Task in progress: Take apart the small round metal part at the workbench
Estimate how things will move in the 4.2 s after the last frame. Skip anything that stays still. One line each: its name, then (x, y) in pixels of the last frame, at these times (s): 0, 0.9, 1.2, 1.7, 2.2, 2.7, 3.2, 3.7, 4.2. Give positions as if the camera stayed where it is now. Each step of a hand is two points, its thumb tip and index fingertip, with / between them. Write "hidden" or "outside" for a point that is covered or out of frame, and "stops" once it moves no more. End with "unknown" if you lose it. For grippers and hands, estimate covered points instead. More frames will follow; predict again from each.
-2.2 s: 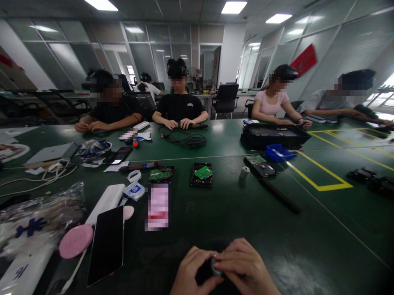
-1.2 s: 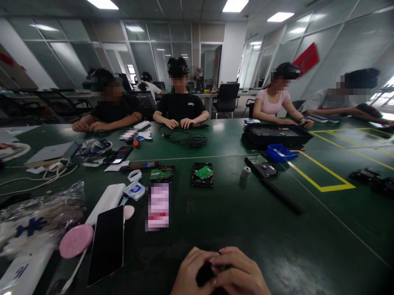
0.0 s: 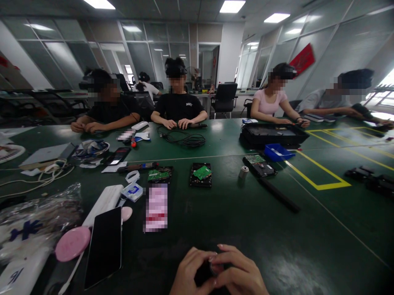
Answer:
right hand: (220, 272)/(215, 285) (219, 271)/(215, 285) (220, 274)/(216, 282) (220, 275)/(216, 283) (234, 252)/(226, 251) (238, 253)/(228, 254) (236, 252)/(224, 249) (226, 273)/(219, 272) (224, 272)/(216, 271)

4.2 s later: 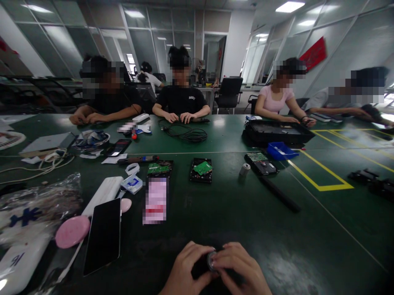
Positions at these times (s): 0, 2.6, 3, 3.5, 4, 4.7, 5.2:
small cylindrical metal motor: (211, 261) hidden (206, 241) (204, 242) (204, 243) (202, 265) (208, 257)
right hand: (221, 267)/(213, 266) (227, 241)/(226, 236) (225, 239)/(223, 234) (209, 243)/(204, 238) (208, 244)/(204, 237) (211, 262)/(207, 256) (215, 267)/(210, 262)

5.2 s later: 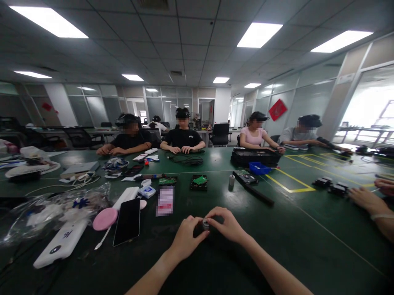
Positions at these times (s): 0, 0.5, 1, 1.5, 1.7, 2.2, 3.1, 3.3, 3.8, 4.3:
right hand: (209, 220)/(206, 221) (215, 218)/(213, 218) (220, 228)/(219, 226) (209, 219)/(207, 220) (209, 223)/(206, 223) (208, 223)/(204, 221) (207, 225)/(204, 222) (211, 219)/(208, 217) (217, 229)/(215, 221) (213, 219)/(214, 218)

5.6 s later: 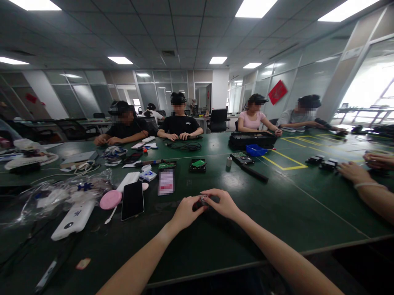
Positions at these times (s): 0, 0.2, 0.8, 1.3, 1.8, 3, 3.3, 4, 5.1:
right hand: (206, 199)/(201, 193) (206, 198)/(203, 196) (211, 189)/(210, 191) (217, 199)/(217, 195) (213, 193)/(212, 192) (206, 200)/(202, 195) (205, 199)/(204, 197) (216, 203)/(214, 199) (205, 198)/(199, 195)

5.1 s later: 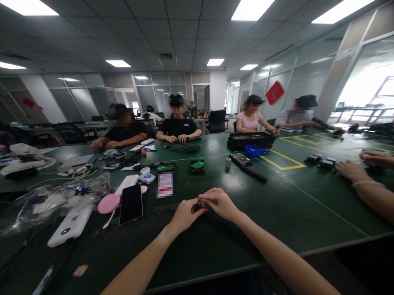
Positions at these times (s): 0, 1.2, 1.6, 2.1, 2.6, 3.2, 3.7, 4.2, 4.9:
right hand: (204, 201)/(198, 197) (218, 203)/(213, 196) (213, 194)/(211, 190) (206, 200)/(203, 197) (204, 200)/(201, 195) (205, 200)/(202, 197) (210, 192)/(205, 190) (204, 200)/(201, 195) (218, 203)/(216, 198)

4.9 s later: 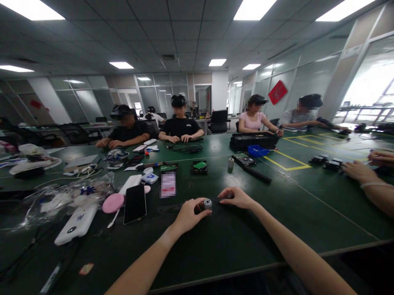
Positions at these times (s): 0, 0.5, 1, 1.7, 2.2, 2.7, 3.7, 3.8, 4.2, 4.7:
right hand: (221, 204)/(219, 199) (219, 205)/(217, 197) (209, 199)/(206, 197) (211, 196)/(208, 191) (208, 200)/(207, 194) (219, 205)/(219, 201) (208, 201)/(207, 200) (208, 200)/(207, 199) (209, 201)/(209, 195) (214, 198)/(214, 194)

